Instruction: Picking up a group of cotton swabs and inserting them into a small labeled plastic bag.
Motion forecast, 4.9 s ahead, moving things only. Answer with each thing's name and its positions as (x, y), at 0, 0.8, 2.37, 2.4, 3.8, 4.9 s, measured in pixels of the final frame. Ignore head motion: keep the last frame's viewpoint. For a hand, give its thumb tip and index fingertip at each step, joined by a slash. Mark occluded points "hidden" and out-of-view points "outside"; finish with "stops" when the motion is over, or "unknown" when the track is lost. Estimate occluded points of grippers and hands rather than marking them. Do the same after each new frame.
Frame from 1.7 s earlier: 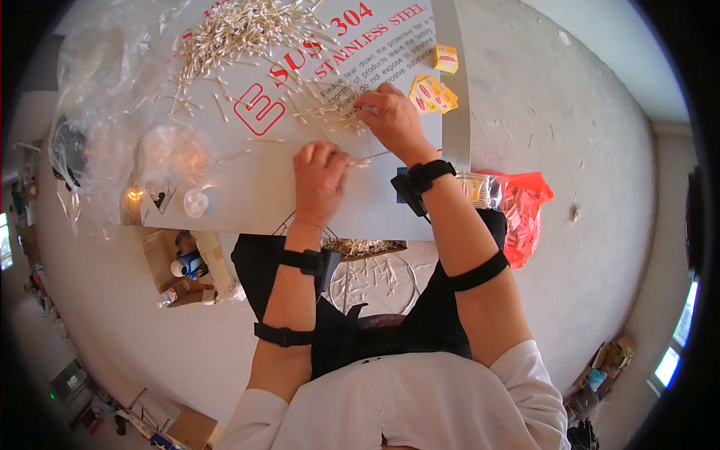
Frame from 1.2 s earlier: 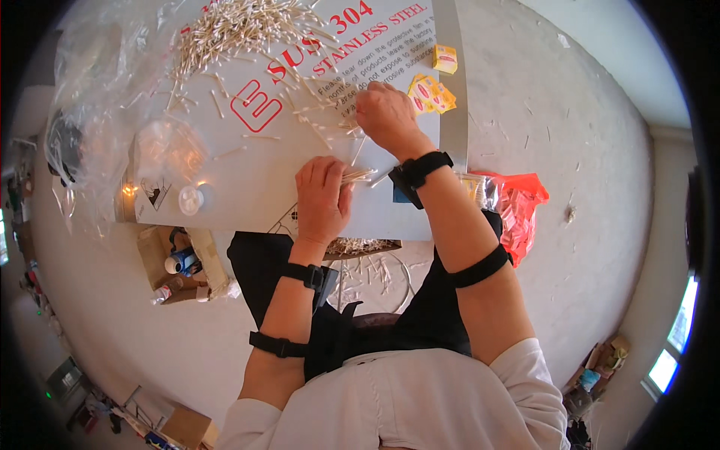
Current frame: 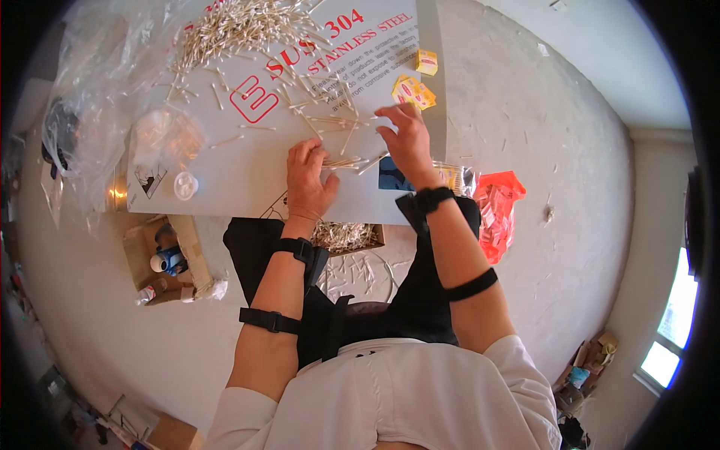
bunch of cotton swabs: (342, 164) (341, 162) (359, 168) (359, 168) (356, 176) (366, 172)
left hand: (329, 173)/(325, 155) (323, 173)/(328, 152) (359, 180)/(357, 160) (359, 180)/(357, 160) (331, 161)/(315, 135) (372, 195)/(367, 153)
right hand: (381, 128)/(380, 119) (384, 187)/(385, 170) (345, 109)/(349, 108) (346, 108)/(349, 107) (385, 164)/(389, 144) (405, 159)/(395, 146)

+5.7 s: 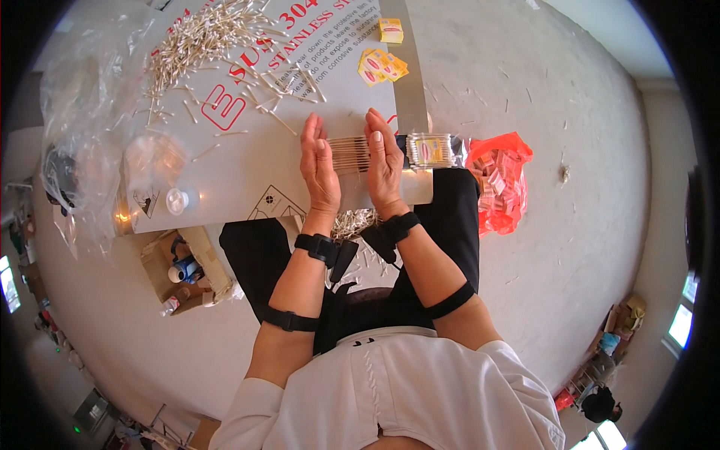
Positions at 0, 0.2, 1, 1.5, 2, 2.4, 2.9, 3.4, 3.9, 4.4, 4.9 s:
left hand: (321, 139)/(312, 116) (313, 141)/(307, 117) (319, 142)/(302, 115) (366, 186)/(351, 141) (359, 165)/(328, 126) (320, 132)/(315, 108) (350, 187)/(342, 156) (347, 189)/(340, 160) (349, 189)/(341, 159) (316, 163)/(305, 136) (338, 153)/(348, 131)
right hand: (375, 132)/(368, 115) (380, 131)/(374, 113) (387, 136)/(379, 118) (393, 132)/(382, 115) (389, 132)/(380, 116) (384, 129)/(375, 111) (371, 148)/(372, 146) (356, 148)/(363, 148) (362, 143)/(365, 139) (362, 206)/(367, 201) (353, 185)/(345, 182)

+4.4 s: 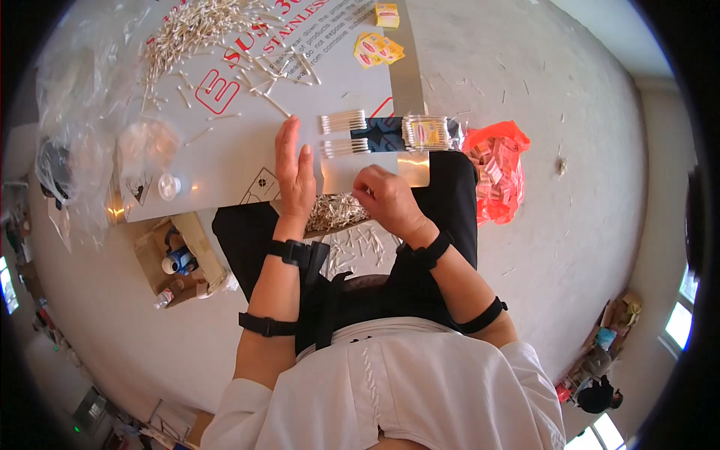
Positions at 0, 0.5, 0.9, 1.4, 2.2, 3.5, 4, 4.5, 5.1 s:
left hand: (309, 146)/(298, 119) (332, 137)/(342, 115) (327, 140)/(312, 109) (320, 123)/(309, 99) unknown
right hand: (356, 190)/(361, 185) (347, 169)/(339, 166) (381, 147)/(373, 136) (385, 118)/(378, 99) (372, 148)/(372, 147) (370, 143)/(370, 138) (370, 138)/(368, 129) (370, 137)/(369, 131) (287, 117)/(295, 108)

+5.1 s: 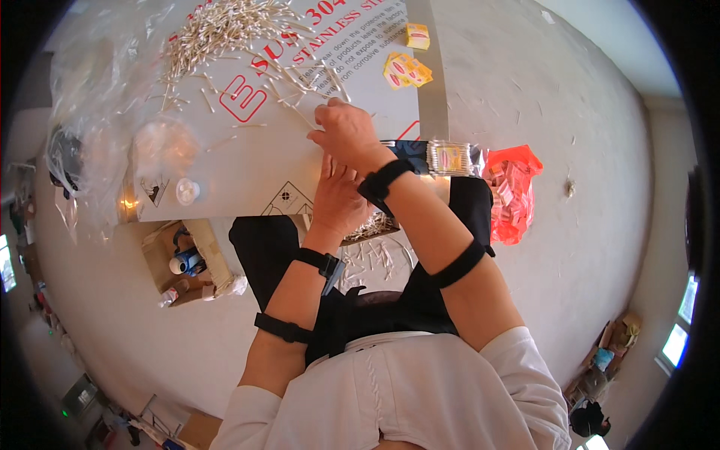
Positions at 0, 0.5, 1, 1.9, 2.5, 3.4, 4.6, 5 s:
bunch of cotton swabs: (378, 161) (378, 163) (376, 159) (379, 160) (381, 160) (415, 156) (424, 156) (442, 157)
left hand: (374, 189)/(371, 154) (384, 191)/(367, 145) (382, 190)/(366, 144) (358, 138)/(354, 114) (381, 187)/(374, 143) (415, 183)/(408, 138) (418, 138)/(408, 111) (428, 139)/(424, 114)
right hand: (313, 130)/(322, 122) (380, 126)/(385, 127) (398, 163)/(391, 137) (405, 141)/(406, 122) (395, 180)/(391, 144) (426, 180)/(446, 138) (461, 146)/(455, 138) (470, 158)/(470, 147)

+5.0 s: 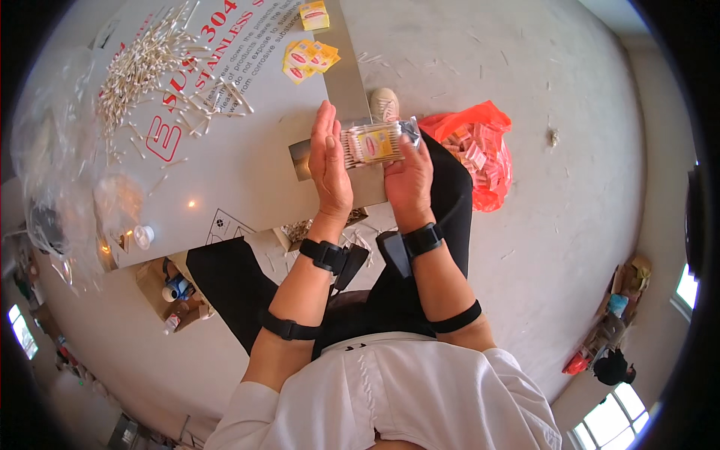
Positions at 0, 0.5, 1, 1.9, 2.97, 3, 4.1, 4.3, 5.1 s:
bunch of cotton swabs: (362, 145) (356, 147) (355, 145) (371, 140) (366, 140) (369, 138) (359, 147) (355, 145) (393, 138)
small clear plastic bag with yellow label: (380, 142) (388, 142) (396, 140) (409, 136) (399, 134) (401, 132) (362, 144) (362, 144) (403, 135)
left hand: (336, 131)/(336, 100) (318, 134)/(328, 102) (328, 131)/(331, 100) (366, 141)/(352, 119) (370, 169)/(369, 150) (374, 172)/(374, 153) (353, 162)/(336, 128) (334, 136)/(325, 104) (349, 131)/(349, 97)
right hand: (407, 133)/(410, 119) (411, 130)/(397, 126) (420, 129)/(403, 126) (430, 128)/(412, 125) (427, 127)/(407, 125) (427, 127)/(407, 125) (429, 131)/(451, 100) (454, 125)/(432, 115) (376, 138)/(383, 119)

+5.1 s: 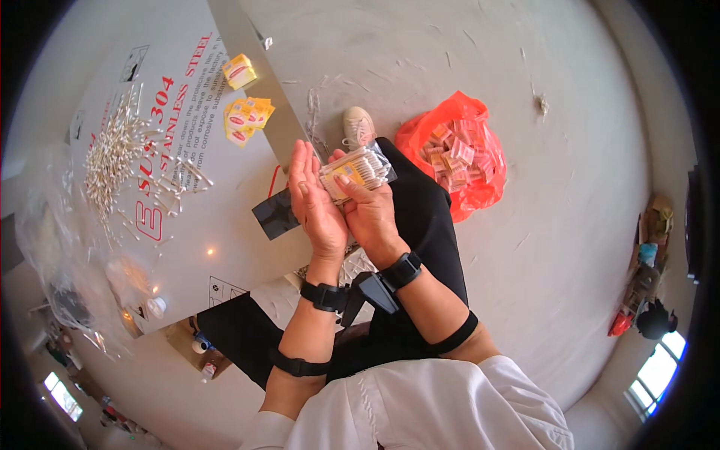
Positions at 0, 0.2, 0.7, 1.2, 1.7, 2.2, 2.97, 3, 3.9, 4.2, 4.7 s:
small clear plastic bag with yellow label: (357, 171) (356, 172) (358, 173) (362, 171) (360, 175) (369, 173) (371, 168) (371, 167) (357, 172) stops
left hand: (298, 185)/(299, 143) (293, 195)/(285, 152) (314, 205)/(295, 165) (321, 194)/(298, 153) (317, 199)/(293, 155) (339, 208)/(299, 164) (358, 217)/(326, 178) (358, 217)/(327, 178) (351, 221)/(319, 182) (347, 218)/(317, 178) (348, 212)/(316, 175)
right hand: (338, 176)/(344, 151) (364, 164)/(359, 142) (382, 138)/(354, 128) (379, 140)/(354, 130) (371, 147)/(350, 135) (374, 156)/(362, 137) (356, 159)/(347, 146) (353, 160)/(344, 147) (334, 164)/(326, 158) (332, 169)/(328, 156) (341, 161)/(327, 156)

